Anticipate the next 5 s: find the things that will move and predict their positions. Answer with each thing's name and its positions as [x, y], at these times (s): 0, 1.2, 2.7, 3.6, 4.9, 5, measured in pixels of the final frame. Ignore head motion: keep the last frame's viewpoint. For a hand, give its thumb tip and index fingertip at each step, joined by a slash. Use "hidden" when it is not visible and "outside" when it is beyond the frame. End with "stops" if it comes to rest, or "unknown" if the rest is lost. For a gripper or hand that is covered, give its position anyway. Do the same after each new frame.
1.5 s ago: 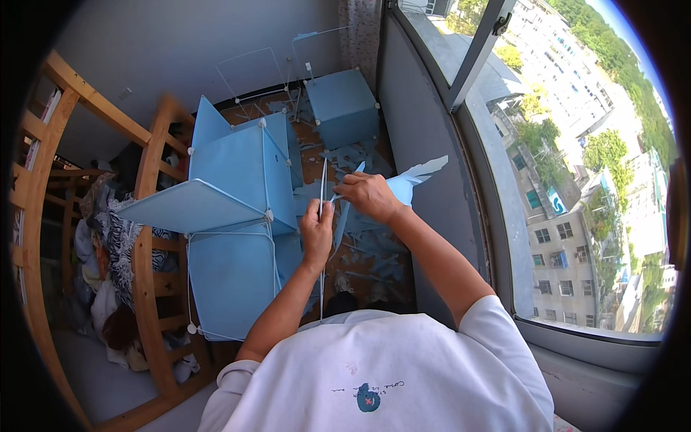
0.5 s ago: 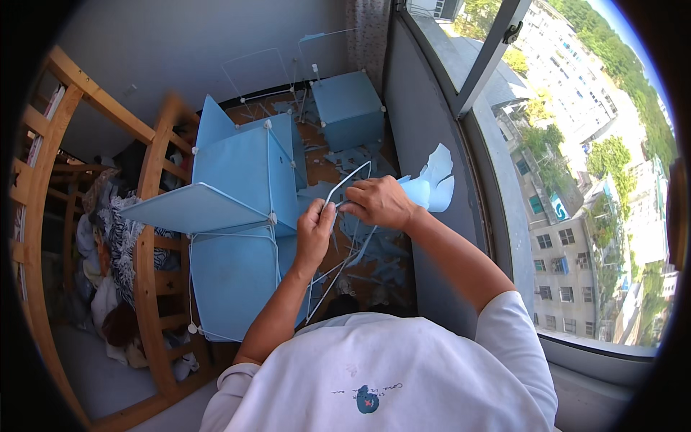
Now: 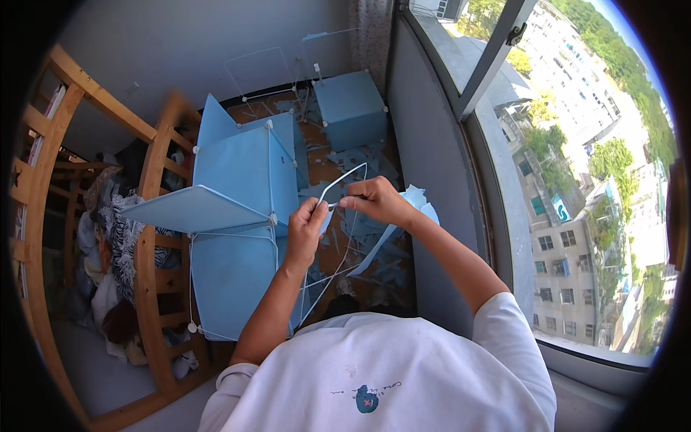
white wire frames with torn light blue plastic sheet: [351, 225] [377, 205] [349, 183] [364, 219] [374, 178] [375, 178]
left hand: [322, 203]/[325, 217] [340, 189]/[337, 201] [339, 204]/[342, 215] [365, 192]/[366, 197] [360, 171]/[364, 181] [361, 170]/[365, 182]
right hand: [341, 203]/[354, 204] [346, 199]/[346, 200] [350, 205]/[341, 206] [353, 208]/[360, 211] [368, 214]/[364, 228] [367, 213]/[362, 226]

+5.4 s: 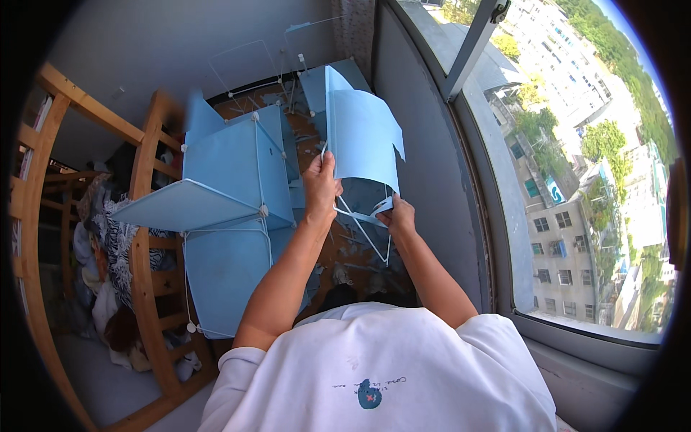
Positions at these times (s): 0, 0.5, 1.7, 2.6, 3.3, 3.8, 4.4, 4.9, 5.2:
white wire frames with torn light blue plastic sheet: [360, 162] [343, 162] [345, 192] [339, 198] [346, 188] [334, 179] [325, 156] [356, 198] [361, 214]
left hand: [330, 151]/[337, 161] [314, 152]/[323, 161] [341, 174]/[346, 179] [317, 138]/[331, 139] [333, 157]/[345, 152] [304, 134]/[316, 132] [290, 129]/[308, 125] [338, 205]/[348, 210] [337, 207]/[336, 202]
right hand: [396, 193]/[388, 200] [382, 215]/[389, 196] [353, 201]/[360, 196] [350, 196]/[351, 200] [363, 182]/[360, 188] [364, 223]/[367, 230] [388, 224]/[392, 212] [370, 157]/[379, 139] [356, 182]/[358, 173]

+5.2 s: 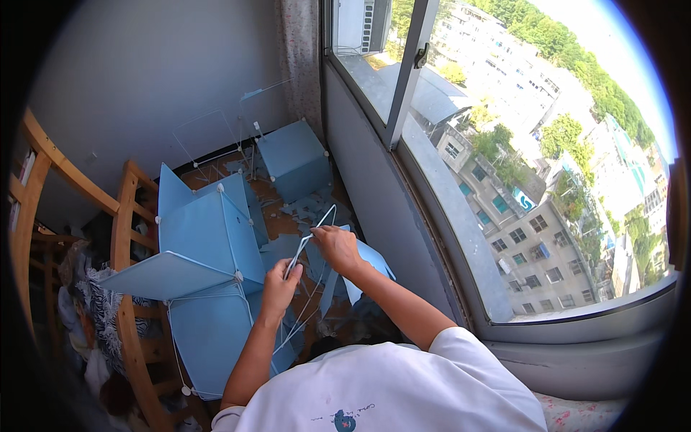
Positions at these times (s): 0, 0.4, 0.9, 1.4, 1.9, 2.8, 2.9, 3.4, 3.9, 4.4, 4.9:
white wire frames with torn light blue plastic sheet: [324, 268] [329, 275] [322, 277] [313, 270] [313, 278] [322, 276] [322, 274] [317, 258] [317, 269] [312, 269] [310, 266]
left hand: [300, 265]/[300, 261] [300, 259]/[296, 262] [302, 265]/[302, 273] [294, 268]/[299, 279] [282, 271]/[290, 291] [282, 287]/[285, 305] [287, 290]/[290, 303] [283, 284]/[289, 296] [282, 289]/[284, 296] [288, 274]/[288, 287] [285, 261]/[292, 270]
right hand: [315, 240]/[315, 232] [307, 263]/[306, 252] [309, 269]/[309, 259] [308, 268]/[314, 265] [301, 267]/[312, 268] [323, 228]/[333, 227] [321, 226]/[328, 226] [331, 210]/[337, 220] [319, 216]/[313, 223] [307, 233]/[298, 238] [302, 234]/[291, 241]

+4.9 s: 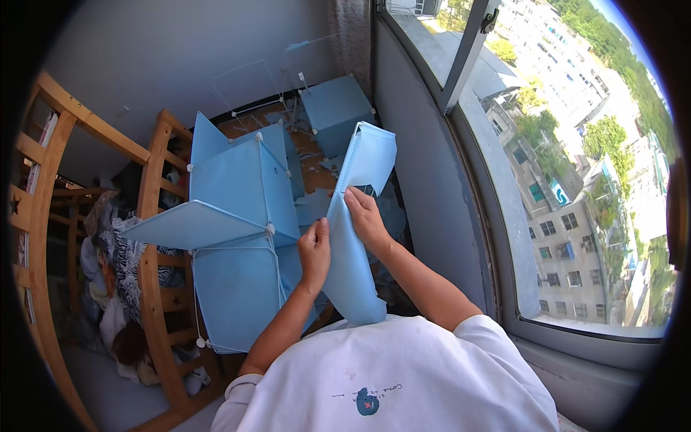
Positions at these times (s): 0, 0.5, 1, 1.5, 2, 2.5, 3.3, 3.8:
white wire frames with torn light blue plastic sheet: [350, 227] [348, 226] [347, 228] [340, 249] [348, 250] [363, 220] [349, 222] [340, 232]
left hand: [324, 219]/[330, 229] [321, 217]/[328, 231] [323, 167]/[328, 177] [323, 168]/[328, 178] [337, 170]/[341, 181] [327, 171]/[338, 176] [274, 222]/[297, 219] [286, 248]/[301, 259]
right hand: [346, 192]/[333, 197] [341, 191]/[335, 198] [331, 205]/[335, 212] [334, 223]/[336, 224] [347, 227]/[345, 225] [364, 210]/[368, 197] [403, 168]/[407, 167] [393, 180]/[398, 177]

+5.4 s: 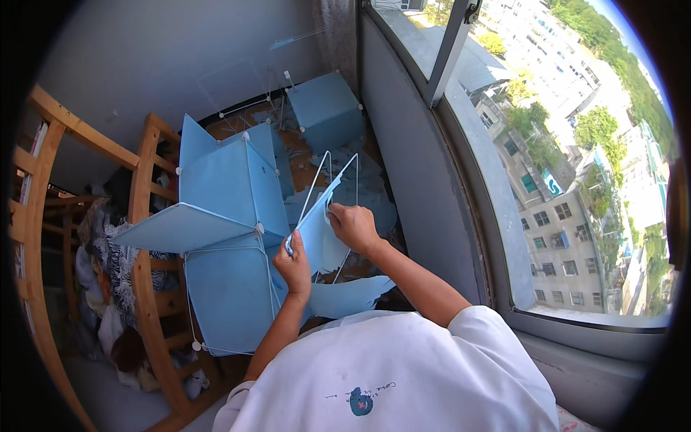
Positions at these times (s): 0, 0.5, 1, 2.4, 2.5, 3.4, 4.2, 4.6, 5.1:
white wire frames with torn light blue plastic sheet: [322, 232] [299, 225] [308, 237] [324, 239] [326, 243] [328, 225] [341, 196] [337, 188] [309, 183]
left hand: [292, 232]/[297, 241] [253, 215]/[264, 220] [273, 206]/[286, 212] [311, 203]/[319, 211] [318, 202]/[325, 211] [321, 195]/[326, 193] [319, 192]/[334, 201] [318, 200]/[331, 213] [274, 186]/[288, 200]
right hand: [333, 218]/[336, 218] [364, 269]/[358, 266] [404, 248]/[401, 245] [315, 238]/[318, 233] [320, 237]/[323, 234] [349, 231]/[353, 231] [354, 216]/[354, 216] [363, 209]/[364, 208] [415, 226]/[419, 222]

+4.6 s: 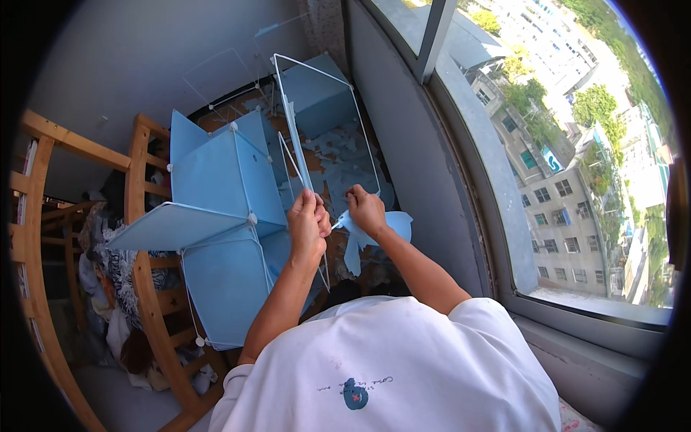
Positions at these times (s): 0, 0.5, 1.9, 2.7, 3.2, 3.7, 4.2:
white wire frames with torn light blue plastic sheet: [326, 173] [293, 171] [333, 189] [330, 189] [291, 156] [319, 175] [329, 182]
left hand: [305, 187]/[319, 200] [257, 177]/[273, 190] [309, 227]/[317, 247] [309, 226]/[318, 240] [254, 200]/[273, 215] [312, 220]/[315, 230] [322, 220]/[329, 228]
right hand: [355, 193]/[356, 192] [411, 207]/[416, 203] [337, 137]/[328, 145] [336, 169]/[339, 176] [377, 217]/[381, 217] [310, 137]/[323, 130] [325, 146]/[336, 147]

